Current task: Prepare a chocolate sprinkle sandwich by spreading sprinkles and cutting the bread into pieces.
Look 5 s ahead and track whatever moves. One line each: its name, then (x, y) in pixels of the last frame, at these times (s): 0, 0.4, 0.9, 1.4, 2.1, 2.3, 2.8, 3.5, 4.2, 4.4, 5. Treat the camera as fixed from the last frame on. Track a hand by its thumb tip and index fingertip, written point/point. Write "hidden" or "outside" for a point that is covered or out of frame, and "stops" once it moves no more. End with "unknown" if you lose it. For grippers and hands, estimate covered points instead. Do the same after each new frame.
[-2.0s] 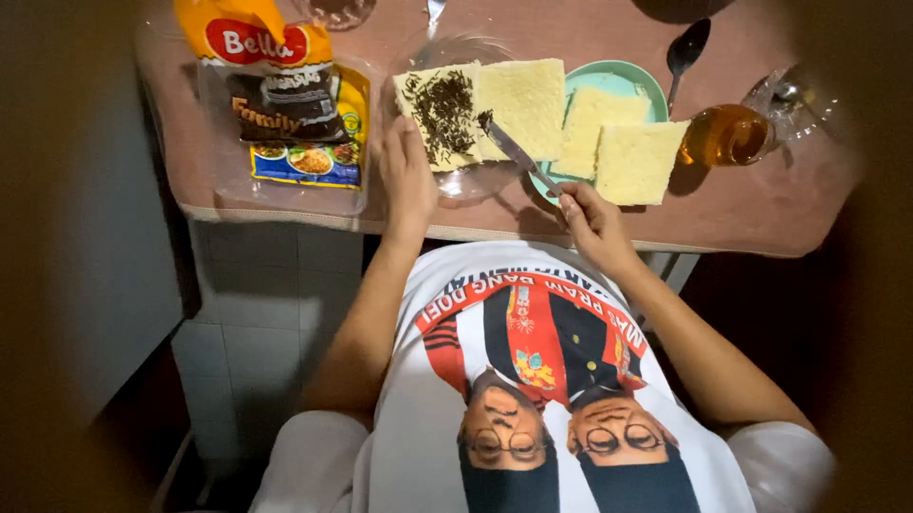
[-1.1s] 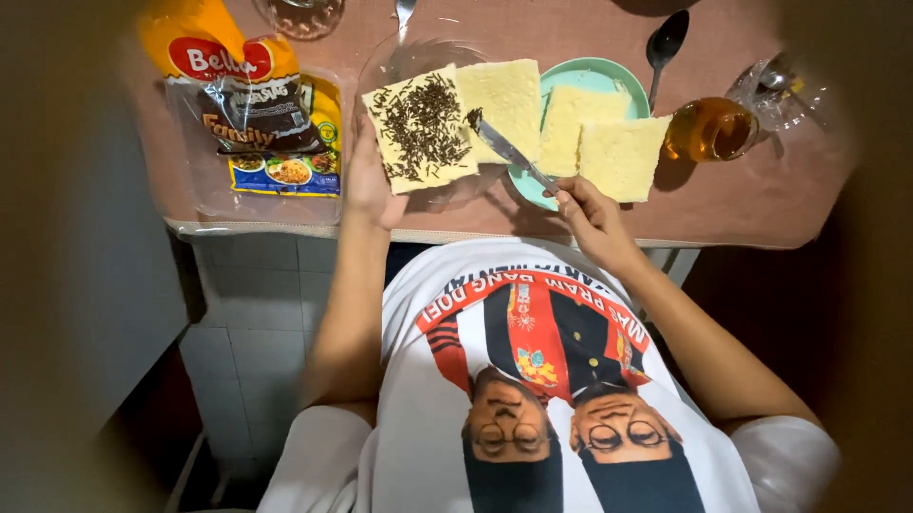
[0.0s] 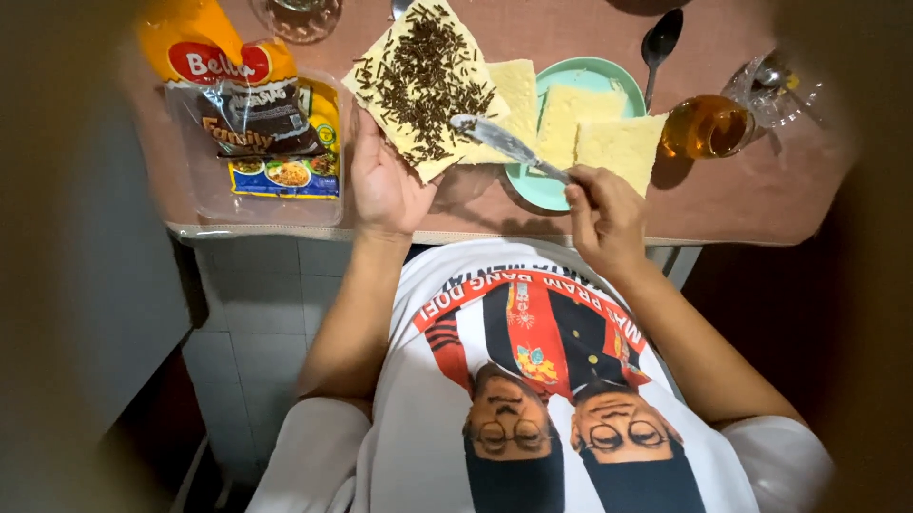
table knife: (525, 155) (521, 147) (472, 130) (424, 119) (485, 129) (500, 142) (522, 132) (533, 141) (520, 151) (514, 161) (651, 130)
bread slice covered in sprinkles: (425, 87) (428, 83) (437, 85) (435, 84) (427, 74) (428, 61) (425, 60) (417, 55) (424, 58) (428, 57) (450, 100)
left hand: (361, 107)/(408, 72) (368, 112)/(412, 75) (380, 116)/(421, 80) (375, 114)/(413, 81) (369, 102)/(414, 74) (363, 89)/(410, 57) (362, 85)/(407, 52) (359, 83)/(401, 47) (364, 85)/(413, 54) (368, 82)/(412, 49) (394, 99)/(436, 72)
right hand: (571, 186)/(573, 178) (565, 189)/(563, 180) (535, 176)/(529, 156) (514, 177)/(506, 153) (546, 176)/(526, 190) (549, 187)/(529, 200) (555, 189)/(546, 181) (554, 195)/(553, 177) (542, 204)/(528, 200) (535, 206)/(523, 215) (617, 208)/(617, 196)

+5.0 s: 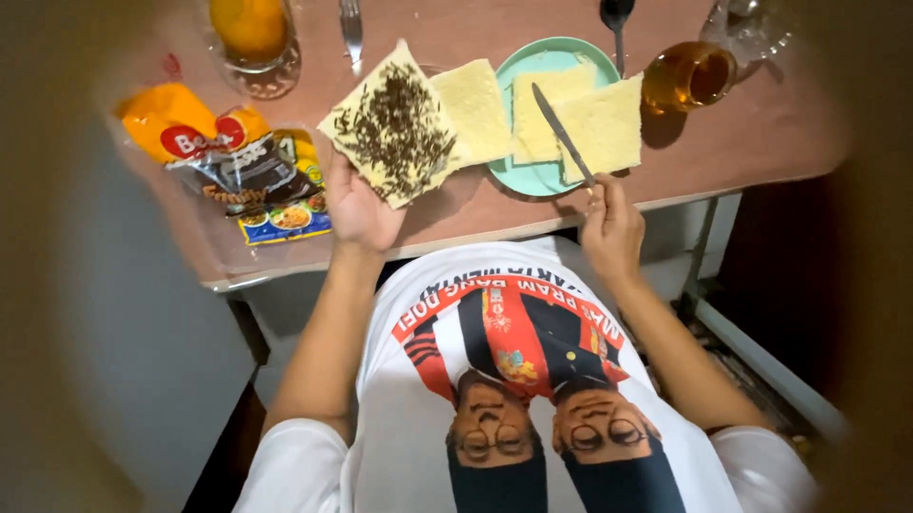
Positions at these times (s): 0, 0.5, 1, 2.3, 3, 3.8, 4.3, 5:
table knife: (566, 140) (574, 126) (564, 131) (553, 125) stops
bread slice covered in sprinkles: (394, 125) (421, 150) (422, 152) (408, 154) (408, 150) hidden hidden hidden
buttered white bread slice: (471, 111) (471, 111) (471, 111) (478, 115) (452, 129) (413, 154) (424, 149) (419, 134)
left hand: (338, 138)/(373, 102) (371, 151)/(404, 124) (372, 152)/(401, 127) (357, 152)/(384, 129) (358, 151)/(390, 130) (392, 153)/(398, 129) (400, 144)/(397, 120) (410, 167)/(361, 120)
right hand: (596, 192)/(596, 179) (598, 181)/(604, 164) (573, 190)/(586, 166) (517, 124)/(521, 119) (458, 164)/(464, 149) (446, 168)/(458, 127) (440, 197)/(461, 115) (449, 174)/(469, 110)

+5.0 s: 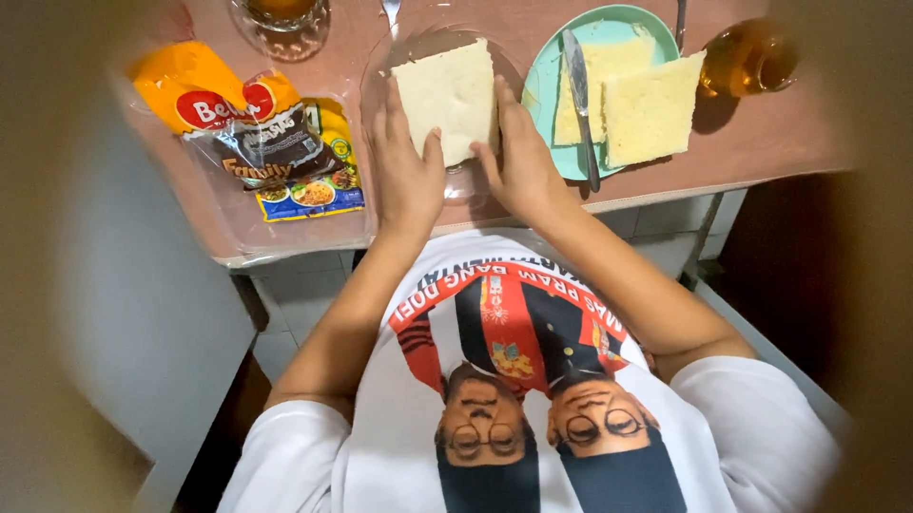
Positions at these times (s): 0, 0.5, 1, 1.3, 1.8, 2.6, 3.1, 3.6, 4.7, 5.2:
buttered white bread slice: (445, 103) (447, 101) (466, 86) stops
orange and brown sprinkles bag: (237, 121) (237, 121) (237, 121) (237, 121) (252, 121) (273, 185) (594, 188) (686, 196) (716, 172) (713, 166)
left hand: (435, 137)/(388, 82) (444, 160)/(414, 100) (373, 172)/(351, 144) (237, 164)/(157, 145) (185, 100)/(185, 95) (179, 148)/(196, 142) (643, 101)/(658, 106) (816, 134)/(834, 99) (715, 104)/(747, 101) (713, 96)/(740, 88)
right hand: (477, 147)/(506, 77) (472, 153)/(482, 94) (400, 160)/(400, 116) (292, 135)/(285, 55) (295, 93)/(295, 73) (364, 235)/(360, 210) (594, 144)/(560, 150) (729, 201)/(696, 167) (699, 199)/(712, 177) (696, 195)/(700, 181)

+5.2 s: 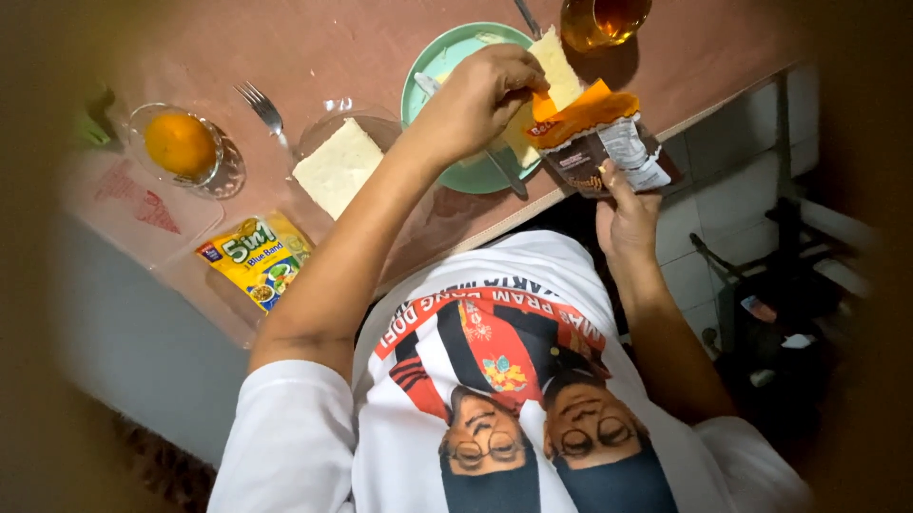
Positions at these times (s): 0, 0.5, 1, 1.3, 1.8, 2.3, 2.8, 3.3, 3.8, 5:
orange and brown sprinkles bag: (599, 143) (592, 141) (593, 136) (591, 131) (596, 128) (613, 146) (616, 159) (595, 157) (608, 141) (623, 148)
left hand: (524, 103)/(543, 85) (519, 95)/(534, 81) (525, 84)/(539, 70) (523, 80)/(538, 64) (529, 80)/(543, 61) (545, 99)/(564, 82) (542, 111)/(562, 97) (523, 110)/(539, 94) (562, 93)/(578, 73) (549, 116)/(572, 91)
right hand: (609, 171)/(616, 151) (607, 167)/(619, 145) (610, 161)/(616, 143) (609, 158)/(614, 141) (613, 158)/(616, 144) (627, 166)/(632, 149) (622, 179)/(629, 164) (609, 175)/(620, 155) (629, 160)/(625, 145) (638, 167)/(644, 151)

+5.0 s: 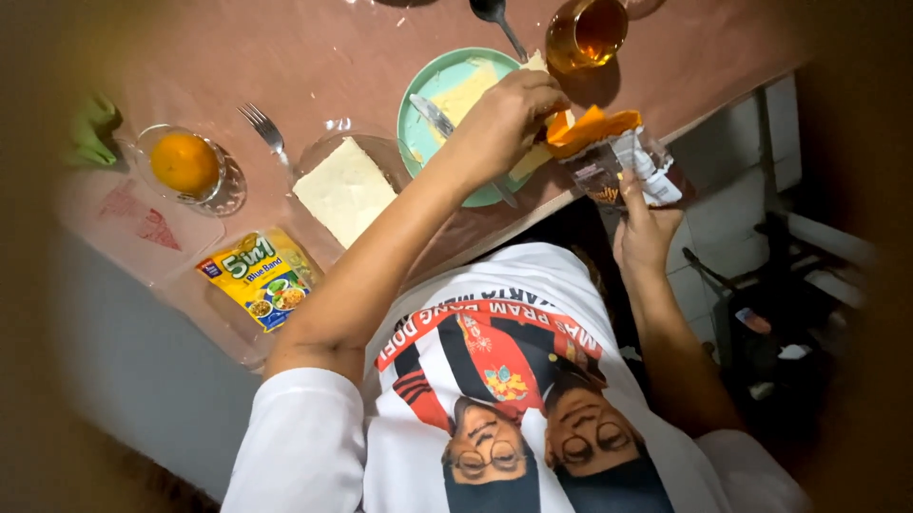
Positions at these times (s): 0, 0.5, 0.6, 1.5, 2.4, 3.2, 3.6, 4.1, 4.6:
orange and brown sprinkles bag: (613, 158) (609, 151) (612, 149) (548, 163) (253, 295) (227, 302) (207, 280) (190, 261) (185, 272)
left hand: (543, 127)/(564, 104) (553, 115)/(574, 96) (553, 110)/(574, 93) (492, 176)/(508, 149) (120, 382)/(62, 312) (130, 338)/(125, 332) (111, 308)/(108, 300) (97, 295)/(56, 290) (181, 301)/(112, 306)
right hand: (628, 176)/(633, 161) (632, 165)/(623, 147) (632, 164)/(617, 147) (569, 155)/(524, 163) (220, 274)/(241, 307) (169, 321)/(194, 293) (204, 299)/(175, 289) (166, 275)/(158, 254) (296, 233)/(293, 223)

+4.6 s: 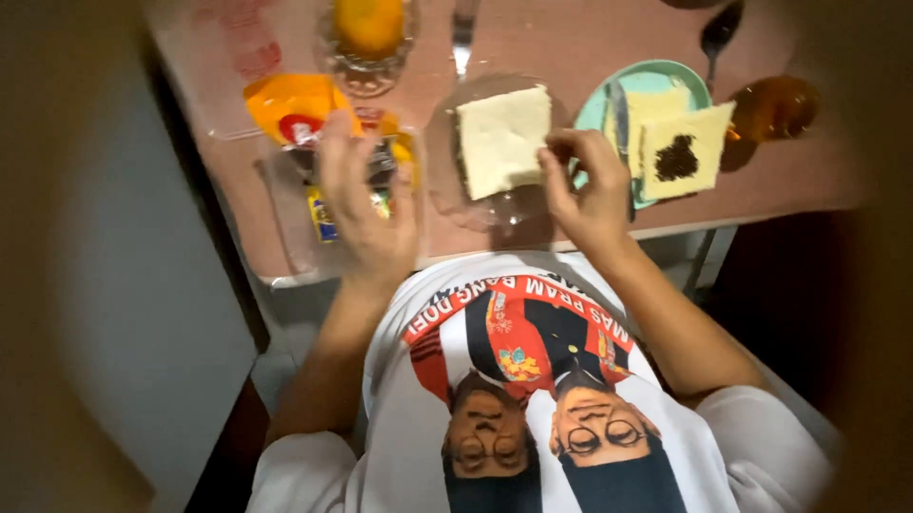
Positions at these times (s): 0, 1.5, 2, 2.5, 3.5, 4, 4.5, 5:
table knife: (622, 128) (680, 158) (706, 145) (698, 145) (721, 164) (694, 171) (693, 168) (675, 154)
buttered white bread slice: (682, 152) (682, 152) (666, 145) (660, 154) (658, 135) (669, 96) (656, 96) (641, 98)
left hand: (399, 165)/(363, 134) (629, 182)/(626, 170) (634, 156)/(624, 149) (624, 147)/(628, 164) (620, 125)/(665, 106) (619, 103)/(672, 76) (608, 94)/(657, 66) (592, 99)/(641, 71)
right hand: (544, 152)/(552, 143) (703, 211)/(702, 194) (733, 184)/(737, 174) (729, 183)/(726, 175) (764, 213)/(775, 184) (744, 224)/(747, 183) (745, 214)/(753, 177) (726, 201)/(725, 169)

